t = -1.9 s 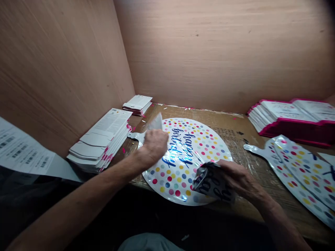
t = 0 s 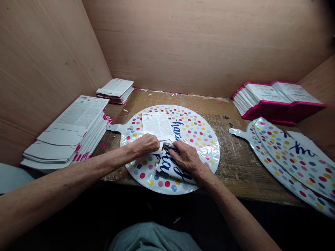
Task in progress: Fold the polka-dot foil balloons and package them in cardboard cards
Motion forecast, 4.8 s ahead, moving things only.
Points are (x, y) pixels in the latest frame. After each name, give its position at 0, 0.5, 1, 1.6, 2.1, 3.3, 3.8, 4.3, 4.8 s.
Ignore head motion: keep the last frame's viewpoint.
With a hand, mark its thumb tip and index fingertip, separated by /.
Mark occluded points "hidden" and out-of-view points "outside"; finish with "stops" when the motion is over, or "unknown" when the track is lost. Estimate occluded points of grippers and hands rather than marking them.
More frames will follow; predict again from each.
polka-dot foil balloon: (173, 166) (174, 154) (171, 157) (169, 154) hidden hidden hidden hidden hidden
white cardboard card sleeve: (158, 130) (157, 124) (160, 123) (166, 119) (165, 133) (183, 162) (180, 156) (189, 158) (167, 139)
left hand: (152, 142)/(152, 146) (157, 142)/(158, 143) (160, 141)/(158, 137) (142, 129)/(169, 123) (153, 135)/(171, 139) (186, 161)/(189, 152) (177, 191)/(178, 185) (182, 174)/(169, 160) (169, 155)/(165, 153)
right hand: (171, 150)/(173, 147) (176, 139)/(179, 140) (172, 170)/(173, 151) (175, 168)/(166, 155) (161, 161)/(158, 148) (198, 212)/(210, 209) (194, 187)/(191, 184) (200, 188)/(197, 177) (170, 160)/(171, 160)

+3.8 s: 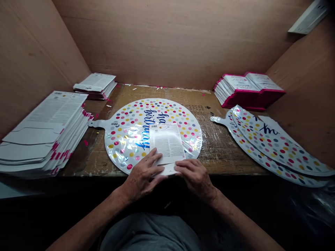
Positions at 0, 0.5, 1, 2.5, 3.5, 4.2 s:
white cardboard card sleeve: (166, 146) (175, 148) (153, 132) (93, 81) stops
polka-dot foil balloon: (149, 134) (149, 134) (149, 134) (150, 135) (155, 136) (157, 135)
left hand: (163, 176)/(163, 171) (166, 161)/(154, 150) (151, 144)/(150, 143) (108, 148)/(105, 155) (110, 131)/(110, 133) (126, 114)/(127, 121)
right hand: (178, 171)/(175, 169) (183, 171)/(180, 161) (154, 149)/(155, 149) (101, 133)/(102, 133) (126, 122)/(125, 129) (123, 124)/(123, 128)

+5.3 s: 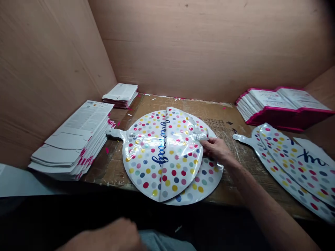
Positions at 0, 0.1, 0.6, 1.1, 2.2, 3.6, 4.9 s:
polka-dot foil balloon: (183, 153) (187, 153) (190, 150) (189, 155) (184, 131) (171, 161) (171, 149)
left hand: (150, 236)/(146, 242) (154, 194)/(150, 200) (191, 176)/(184, 193) (180, 145)/(178, 140) (172, 136)/(168, 125) (151, 158)/(158, 149) (148, 156)/(151, 153)
right hand: (199, 141)/(202, 147) (204, 142)/(207, 145) (196, 155)/(193, 145) (212, 175)/(206, 161) (209, 131)/(211, 135) (187, 160)/(180, 158) (186, 152)/(185, 158)

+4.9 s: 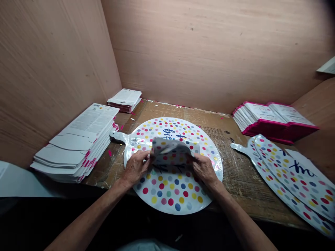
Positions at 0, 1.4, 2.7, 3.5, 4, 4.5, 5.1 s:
polka-dot foil balloon: (174, 153) (173, 158) (173, 164) (167, 173) (183, 175) (200, 180) (171, 186)
white cardboard card sleeve: (80, 132) (80, 132) (80, 132) (80, 132) (83, 135) (144, 147) (152, 150)
left hand: (151, 160)/(154, 157) (162, 152)/(166, 153) (168, 147)/(163, 144) (155, 151)/(152, 150) (95, 145)/(95, 147) (161, 152)/(155, 154) (154, 166)/(154, 159)
right hand: (188, 158)/(187, 163) (171, 170)/(164, 163) (169, 159)/(170, 148) (163, 161)/(164, 162) (182, 160)/(186, 165) (200, 164)/(197, 166) (168, 168)/(172, 172)

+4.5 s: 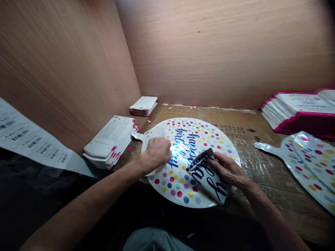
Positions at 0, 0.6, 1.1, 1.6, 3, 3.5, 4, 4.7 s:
polka-dot foil balloon: (208, 176) (179, 180) (182, 175) (186, 175) hidden (173, 175) hidden hidden
white cardboard card sleeve: (154, 143) (161, 147) (165, 139) (168, 140) hidden (154, 140) (167, 146) (193, 174)
left hand: (170, 148)/(165, 150) (165, 161)/(166, 155) (164, 154)/(165, 158) (169, 155)/(168, 157) unknown
right hand: (208, 161)/(207, 163) (177, 163)/(181, 168) (181, 158)/(185, 154) (182, 155)/(189, 165) unknown

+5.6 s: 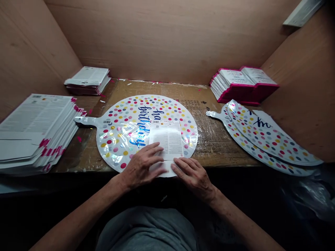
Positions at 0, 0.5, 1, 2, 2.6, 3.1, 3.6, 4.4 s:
white cardboard card sleeve: (166, 145) (168, 145) (149, 126) (87, 77) stops
polka-dot foil balloon: (147, 131) (147, 131) (147, 131) (147, 131) (146, 134) (148, 136) (158, 134) (157, 132)
left hand: (164, 167)/(163, 161) (162, 154)/(153, 148) (148, 137)/(148, 139) (73, 79)/(74, 78) (96, 144)/(96, 150) (102, 127)/(101, 124) (145, 151)/(135, 157) (140, 124)/(135, 133)
right hand: (178, 173)/(172, 167) (177, 171)/(174, 159) (155, 147)/(156, 142) (108, 172)/(119, 171) (93, 130)/(92, 131) (115, 118)/(116, 123) (171, 119)/(175, 114) (177, 157)/(169, 145)

